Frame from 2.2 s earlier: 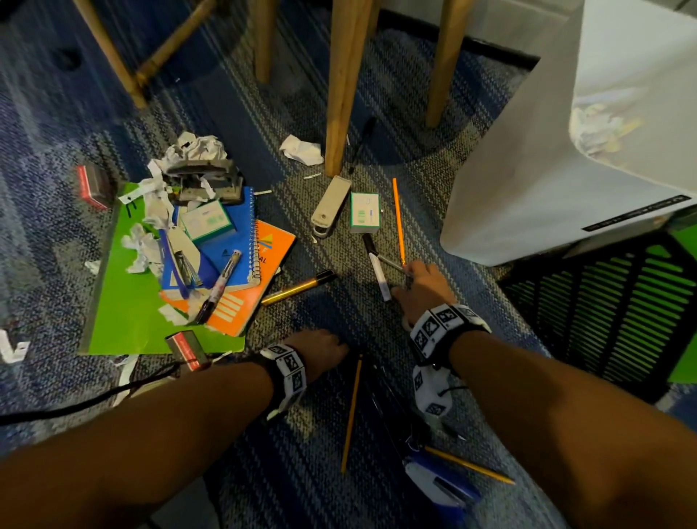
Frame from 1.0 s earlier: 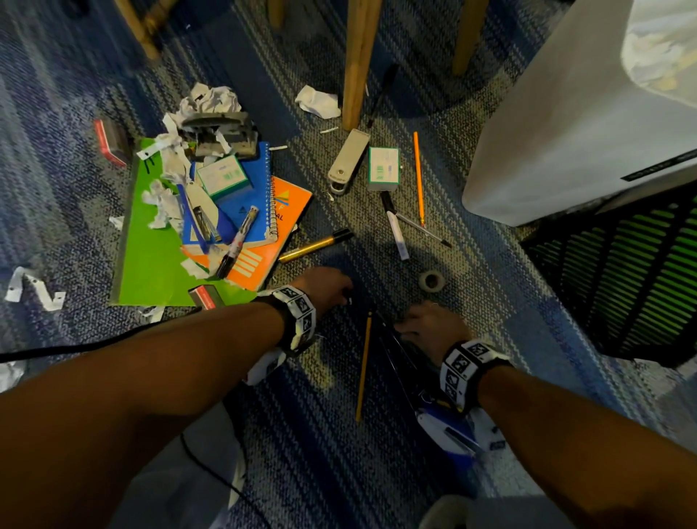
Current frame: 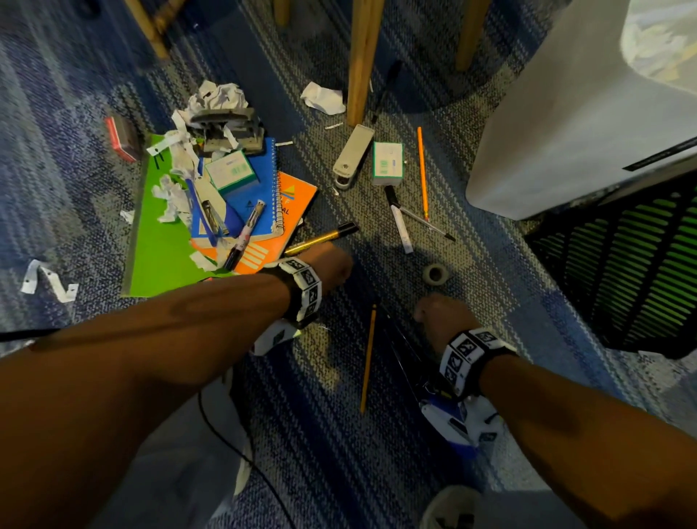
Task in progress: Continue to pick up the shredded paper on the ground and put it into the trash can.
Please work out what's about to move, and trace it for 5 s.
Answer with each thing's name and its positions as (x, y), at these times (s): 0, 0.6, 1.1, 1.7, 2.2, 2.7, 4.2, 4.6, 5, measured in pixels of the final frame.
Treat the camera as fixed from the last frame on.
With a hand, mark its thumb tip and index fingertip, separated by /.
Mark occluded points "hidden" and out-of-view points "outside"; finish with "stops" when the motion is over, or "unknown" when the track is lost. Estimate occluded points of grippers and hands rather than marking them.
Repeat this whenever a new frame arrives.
thin silver pen: (427, 224) (427, 224) (427, 224) (427, 224) (427, 224) (427, 224) (427, 224) (430, 198) (440, 192)
left hand: (335, 275)/(336, 281) outside outside (554, 69)/(571, 73) (316, 286)/(313, 294) (327, 324)/(339, 307) (353, 246)/(361, 243) (368, 209)/(373, 206) (433, 146)/(433, 146)
right hand: (432, 318)/(424, 318) outside outside (557, 163)/(531, 172) (397, 302)/(389, 298) (384, 325)/(392, 317) (430, 241)/(428, 250) (429, 228)/(430, 232) (440, 213)/(440, 218)

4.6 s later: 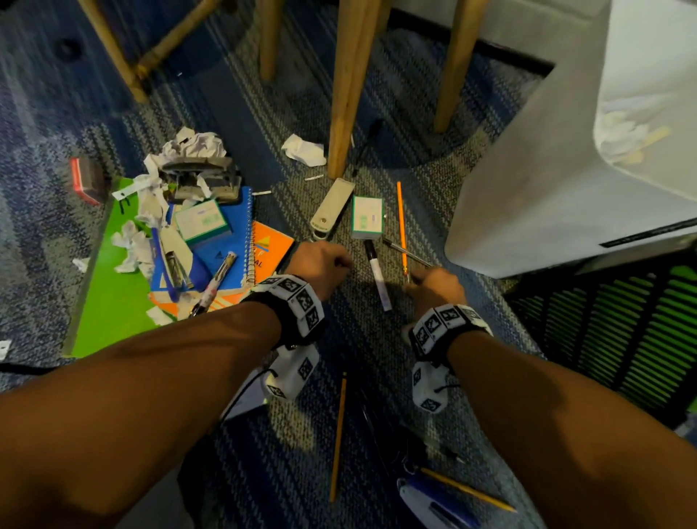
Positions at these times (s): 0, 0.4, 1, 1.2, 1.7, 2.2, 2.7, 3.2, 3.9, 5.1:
long white paper strip: (104, 386) (104, 386) (104, 386) (104, 386) (104, 386) (104, 386) (104, 386) (104, 386) (87, 410) (39, 270)
bunch of white paper scraps: (134, 248) (134, 248) (134, 248) (134, 248) (134, 248) (135, 244) (135, 242) (146, 256) stops
left hand: (345, 266)/(350, 262) (411, 211)/(412, 211) outside outside (535, 73)/(571, 82) (135, 238)/(151, 228) (139, 253)/(129, 219) (112, 234)/(123, 235) outside (23, 344)/(14, 322)
right hand: (408, 284)/(409, 288) (419, 276)/(419, 280) outside outside (637, 183)/(569, 173) (290, 270)/(277, 277) (230, 252)/(211, 233) (214, 260)/(191, 226) (100, 382)/(98, 389) (72, 265)/(60, 273)

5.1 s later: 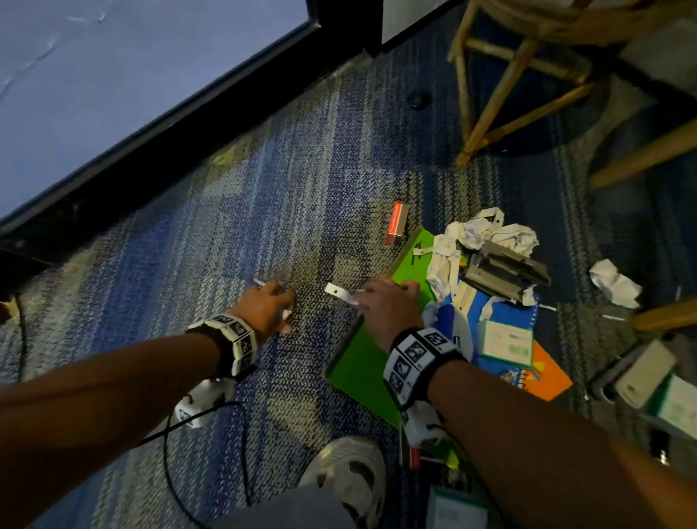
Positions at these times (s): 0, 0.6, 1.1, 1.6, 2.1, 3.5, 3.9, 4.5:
crumpled white paper ball: (615, 284) (615, 284) (615, 284) (615, 284) (610, 279) (656, 347) outside hidden
large wad of shredded paper: (495, 232) (495, 232) (495, 232) (495, 232) (495, 232) (522, 259) (580, 232) hidden
long white paper strip: (342, 293) (518, 286) (571, 315) (625, 314) (571, 324) (627, 381) outside hidden
crumpled paper shred: (442, 263) (442, 263) (442, 263) (473, 233) (457, 238) (424, 216) stops
left hand: (285, 333)/(285, 309) (395, 322)/(412, 303) (429, 330)/(414, 315) (459, 233)/(461, 226) (427, 279)/(448, 244) (508, 263)/(522, 228) (590, 222)/(594, 198) unknown
right hand: (365, 300)/(349, 299) (530, 281)/(527, 268) (595, 337)/(581, 334) (642, 333)/(647, 305) (587, 324)/(581, 313) (646, 375)/(636, 364) outside unknown

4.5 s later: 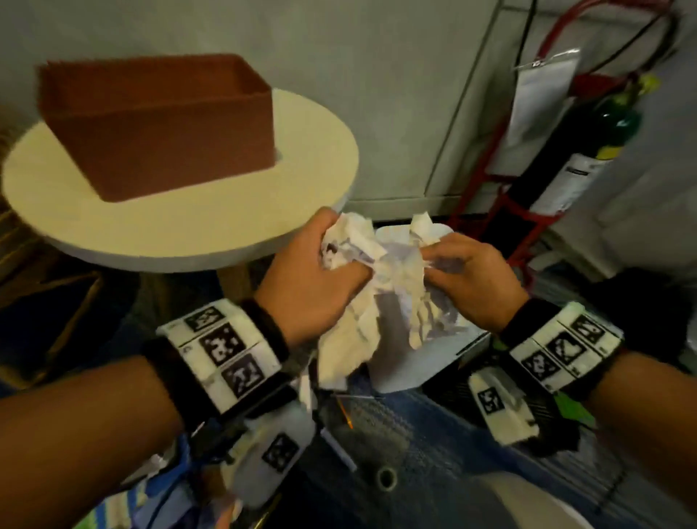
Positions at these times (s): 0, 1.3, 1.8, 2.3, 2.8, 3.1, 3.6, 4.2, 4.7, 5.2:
large wad of shredded paper: (353, 289) (425, 293) hidden hidden hidden hidden hidden hidden hidden hidden
crumpled paper shred: (34, 480) (34, 480) (34, 480) (34, 480) (34, 480) (48, 476) hidden hidden hidden hidden
blue spiral notebook: outside outside outside outside outside outside outside (169, 447) (194, 432) (194, 432)
orange notebook: outside outside outside outside outside outside (225, 497) (207, 460) (225, 469) (225, 469)
blue stapler: outside outside outside outside outside outside (144, 526) (165, 487) (195, 456) (195, 456)
grey metal hole punch: (135, 456) (135, 456) (135, 456) (135, 456) (135, 456) (135, 456) (135, 456) (129, 428) (125, 422) (125, 422)
left hand: (375, 253)/(363, 247) (405, 296)/(470, 266) (337, 331)/(360, 327) (82, 487)/(93, 480) outside/(70, 502) outside/(43, 470) (77, 527)/(76, 500) outside/(118, 510) outside/(185, 501) outside
right hand: (414, 271)/(410, 261) (444, 316)/(444, 317) (382, 272)/(390, 273) (193, 437)/(206, 438) (131, 505)/(109, 502) (135, 527)/(138, 498) outside (187, 503)/(193, 491) (241, 500)/(253, 495) (233, 515)/(256, 489)

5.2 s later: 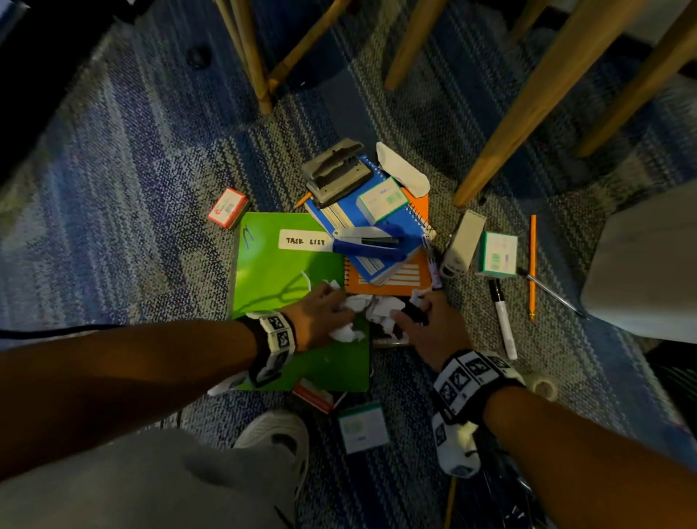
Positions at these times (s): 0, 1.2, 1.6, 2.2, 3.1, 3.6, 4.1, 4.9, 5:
bunch of white paper scraps: (368, 312) (348, 306) (388, 300) outside outside outside outside outside outside
small white paper wad: hidden hidden hidden hidden hidden hidden hidden outside (685, 345)
left hand: (343, 334)/(348, 318) (321, 329)/(335, 312) (372, 290)/(380, 290) outside outside outside outside (667, 216)/outside (509, 264)/(511, 276)
right hand: (394, 313)/(419, 307) (369, 298)/(419, 298) (417, 320)/(422, 327) outside outside outside outside outside (587, 300)/(587, 307)

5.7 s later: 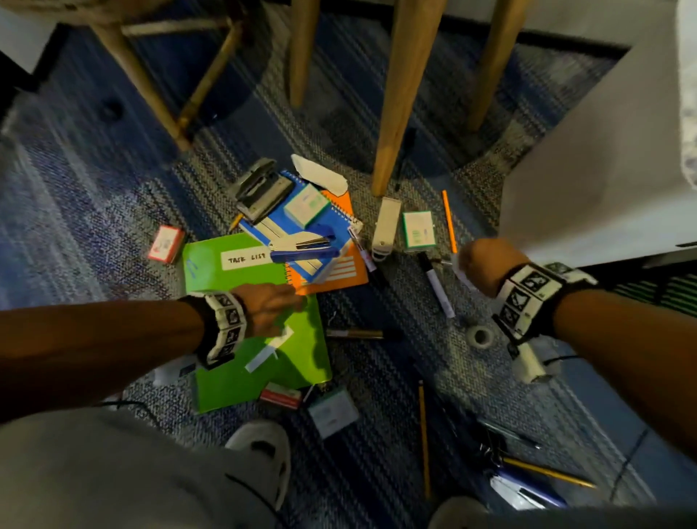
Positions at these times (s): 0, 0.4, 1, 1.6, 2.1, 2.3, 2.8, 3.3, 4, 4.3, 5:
flat white paper strip: (269, 349) (262, 361) (451, 227) hidden hidden hidden hidden hidden hidden hidden hidden
small white paper wad: (462, 270) (675, 78) hidden hidden hidden hidden hidden hidden hidden hidden hidden
left hand: (278, 337)/(298, 305) (254, 362)/(299, 321) (446, 227)/(426, 239) outside (468, 159)/(467, 157) (342, 247)/(348, 249) (256, 342)/(250, 317) (230, 328)/(241, 314) (226, 319)/(233, 292) (245, 309)/(238, 275) (260, 351)/(260, 350)
right hand: (466, 267)/(469, 279) (660, 79)/(668, 57) outside outside (503, 133)/(511, 117) (357, 252)/(364, 252) (344, 322)/(332, 316) (337, 334)/(338, 340) (342, 363)/(344, 370) (345, 366)/(337, 352) (338, 373)/(339, 378)

